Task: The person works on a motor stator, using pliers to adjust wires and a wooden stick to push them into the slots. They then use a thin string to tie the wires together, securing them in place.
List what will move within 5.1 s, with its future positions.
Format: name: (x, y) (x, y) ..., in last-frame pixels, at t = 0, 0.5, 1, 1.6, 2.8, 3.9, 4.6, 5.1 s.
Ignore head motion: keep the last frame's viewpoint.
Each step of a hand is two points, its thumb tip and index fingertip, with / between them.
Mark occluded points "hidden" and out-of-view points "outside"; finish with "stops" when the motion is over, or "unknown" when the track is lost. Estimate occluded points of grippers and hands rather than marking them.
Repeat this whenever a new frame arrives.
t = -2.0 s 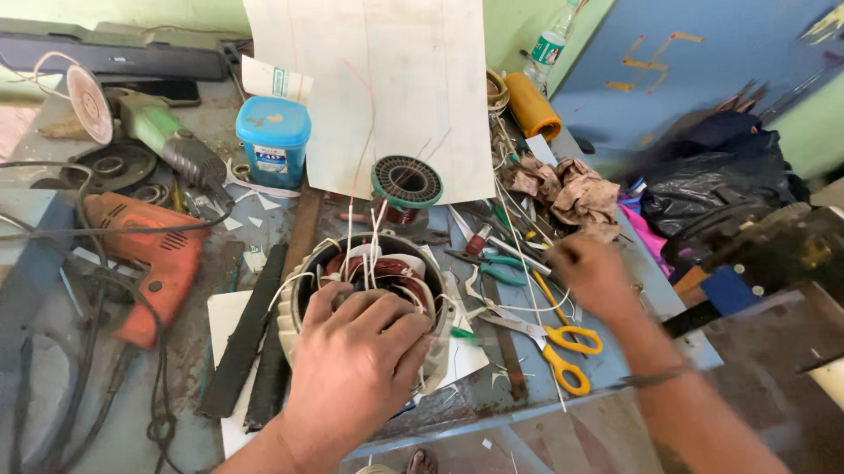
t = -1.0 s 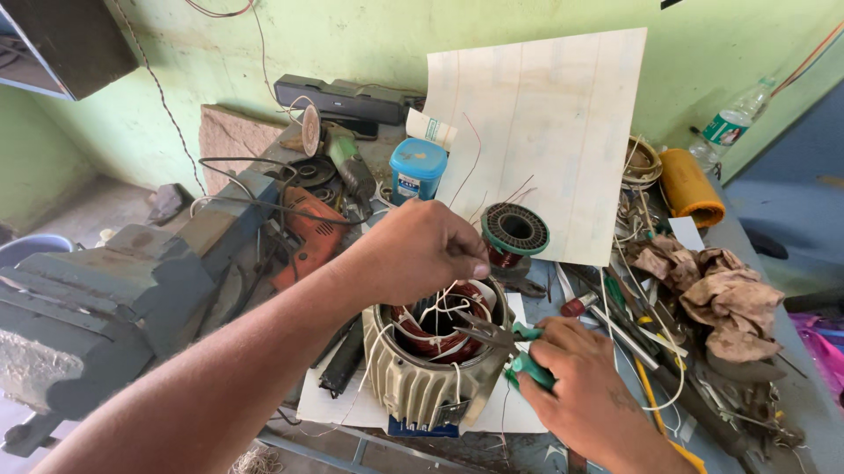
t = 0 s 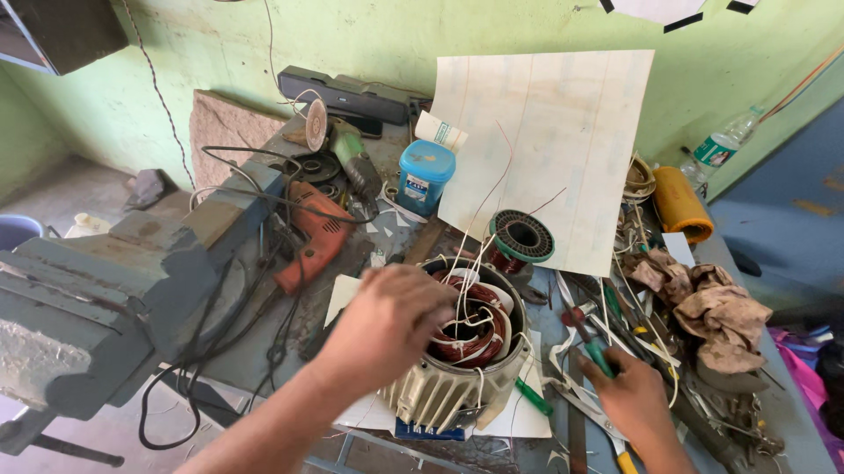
green-handled pliers: (592, 346) (552, 333) (554, 325) (544, 327) (538, 389) (596, 371) hidden hidden
left hand: (434, 308)/(437, 292) (471, 340)/(473, 337) (473, 337)/(473, 341) (472, 338)/(473, 338) (476, 341)/(474, 338) (465, 347)/(483, 328) (462, 326)/(463, 311) (438, 331)/(451, 305)
right hand: (582, 364)/(604, 373) (593, 348)/(602, 351) (610, 337)/(606, 333) (595, 334)/(597, 335) (538, 422)/(550, 419) (590, 368)/(608, 381) (476, 337)/(479, 314) (468, 327)/(470, 313)

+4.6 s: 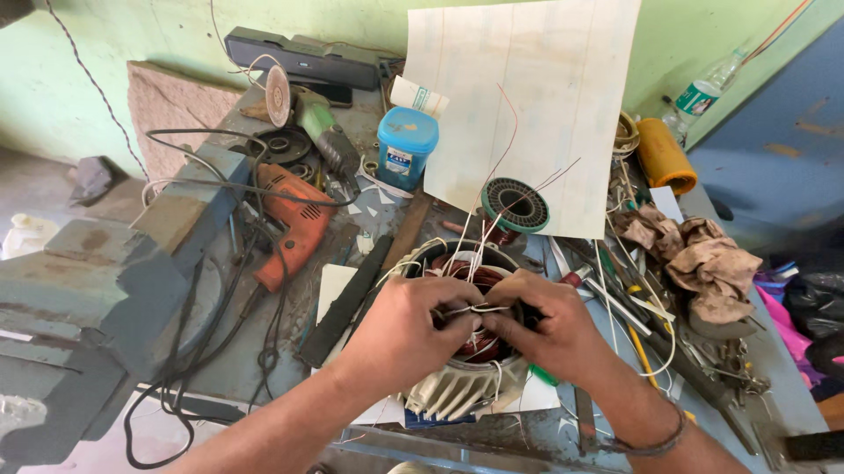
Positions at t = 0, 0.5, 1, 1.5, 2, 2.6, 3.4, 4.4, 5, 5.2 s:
left hand: (475, 317)/(475, 300) (450, 326)/(462, 297) (449, 330)/(440, 314) (457, 331)/(449, 319) (453, 327)/(455, 318) (464, 325)/(455, 319) (435, 336)/(443, 321) (449, 369)/(457, 343) (436, 350)/(440, 333) (434, 352)/(435, 338)
right hand: (487, 324)/(489, 300) (479, 316)/(481, 303) (474, 312)/(472, 299) (476, 313)/(473, 301) (481, 312)/(479, 300) (484, 310)/(484, 299) (493, 328)/(491, 307) (509, 324)/(498, 304) (502, 335)/(491, 318) (498, 342)/(492, 317)

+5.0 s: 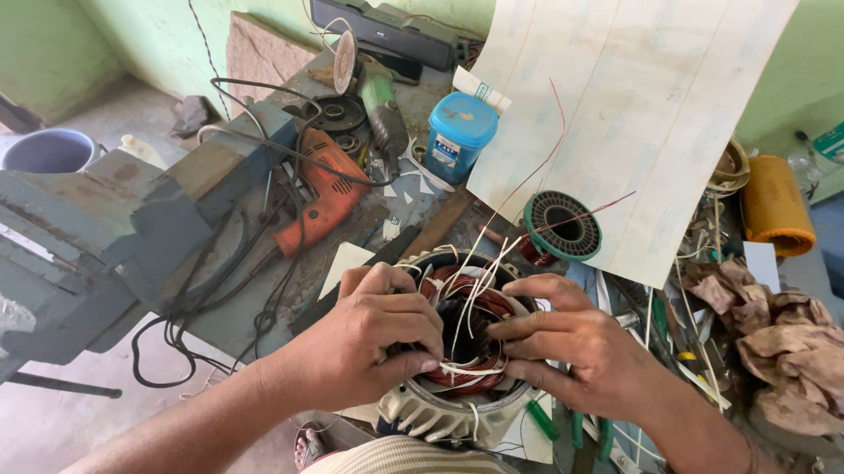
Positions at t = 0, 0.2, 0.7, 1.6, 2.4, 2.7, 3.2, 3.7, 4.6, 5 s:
motor stator with copper windings and lead wires: (459, 349) (459, 349) (461, 350) (441, 353) stops
left hand: (427, 373)/(436, 356) (424, 374)/(429, 359) (429, 353)/(430, 318) (504, 300)/(498, 284) (498, 257)/(499, 246) (538, 317)/(554, 285) (537, 271)/(516, 265) (524, 264)/(516, 252) (414, 304)/(418, 296) (414, 316)/(426, 292)
right hand: (509, 375)/(501, 353) (503, 382)/(503, 352) (540, 268)/(521, 270) (523, 300)/(532, 276) (459, 308)/(454, 288) (491, 311)/(490, 296) (461, 340)/(479, 329) (469, 336)/(478, 325) (462, 377)/(476, 331) (455, 378)/(476, 333)

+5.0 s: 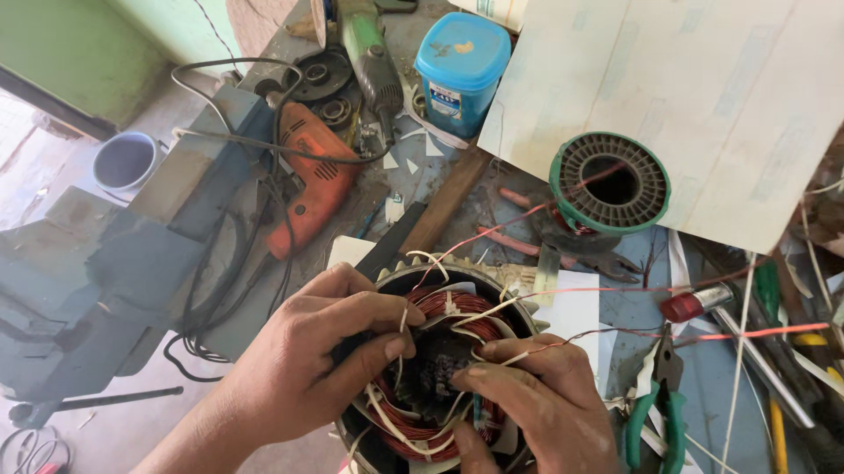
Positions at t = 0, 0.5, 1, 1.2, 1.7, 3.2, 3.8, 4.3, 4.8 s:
motor stator with copper windings and lead wires: (438, 375) (438, 375) (438, 375) (438, 375) (438, 375) (480, 360) (476, 363) (478, 357) (441, 363)
left hand: (395, 347)/(410, 315) (399, 348)/(419, 306) (396, 377)/(430, 328) (393, 377)/(432, 337) (399, 398)/(442, 311) (448, 377)/(436, 365) (447, 378)/(440, 351) (455, 357)/(444, 327) (447, 347)/(428, 253)
right hand: (458, 417)/(474, 368) (465, 407)/(488, 407) (459, 424)/(465, 396) (464, 425)/(468, 399) (487, 417)/(536, 388) (525, 454)/(524, 418) (535, 433)/(525, 388) (679, 424)/(631, 372) (569, 370)/(536, 339)

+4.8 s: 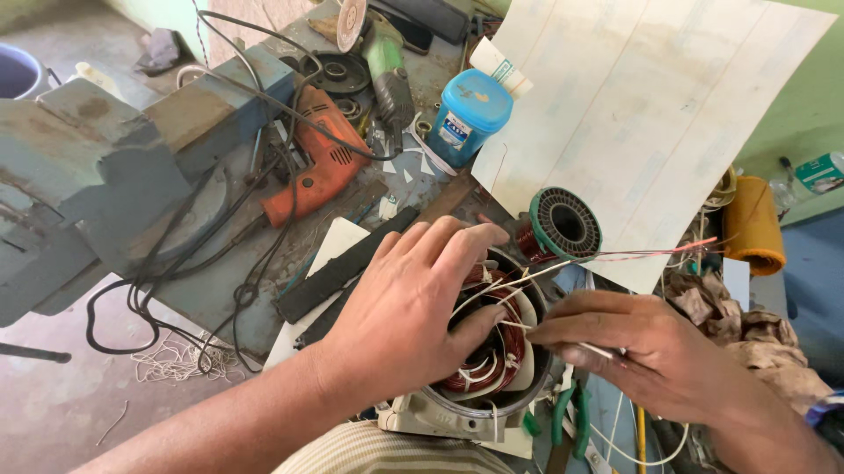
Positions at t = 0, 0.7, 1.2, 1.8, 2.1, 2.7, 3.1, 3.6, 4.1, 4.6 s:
motor stator with copper windings and lead wires: (472, 340) (450, 349) (450, 349) (450, 349) (450, 349) (450, 349) (450, 349) (450, 349) (450, 349) (460, 339)
left hand: (505, 317)/(508, 244) (615, 469)/(624, 459) (677, 449)/(693, 431) (588, 269)/(613, 267) (450, 324)/(516, 334) (428, 336)/(428, 331) (445, 388)/(434, 365) (445, 393)/(458, 382) (460, 400)/(468, 379) (450, 414)/(474, 380)
right hand: (557, 358)/(529, 335) (531, 363)/(522, 339) (554, 343)/(548, 320) (559, 338)/(557, 307) (531, 366)/(521, 341) (494, 372)/(493, 347) (487, 371)/(496, 351) (483, 372)/(497, 355) (481, 376)/(498, 359) (695, 336)/(713, 313)

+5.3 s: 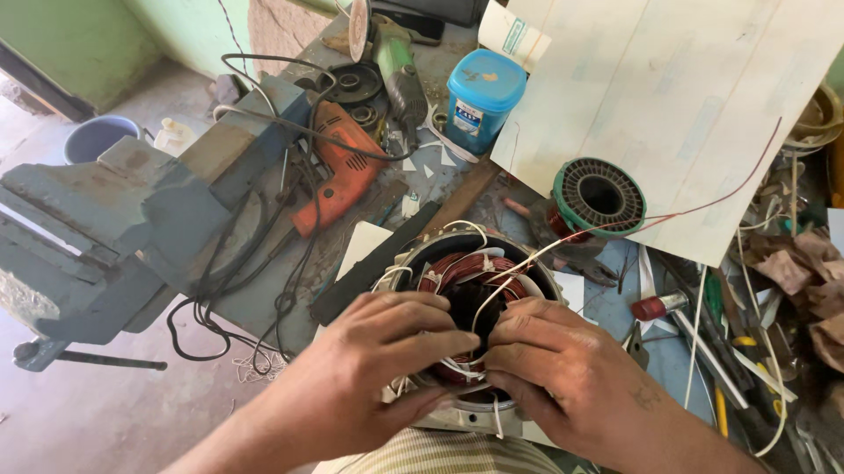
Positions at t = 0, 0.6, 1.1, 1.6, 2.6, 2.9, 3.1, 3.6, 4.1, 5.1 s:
flat metal blade: (621, 455) (621, 455) (621, 455) (621, 455) (621, 455) (621, 455) (621, 455) (623, 407) (646, 462) hidden
left hand: (444, 396)/(464, 343) (421, 344)/(421, 339) (471, 386)/(459, 375) (470, 378)/(468, 370) outside (431, 412)/(460, 416) (405, 412)/(429, 412) (369, 469)/(382, 436) (369, 467)/(380, 448) outside/(359, 469)
right hand: (494, 385)/(489, 364) (494, 379)/(491, 360) (500, 376)/(500, 358) (494, 386)/(495, 364) outside/(489, 470) outside/(434, 454) outside (609, 432)/(645, 409) outside outside/(484, 461)

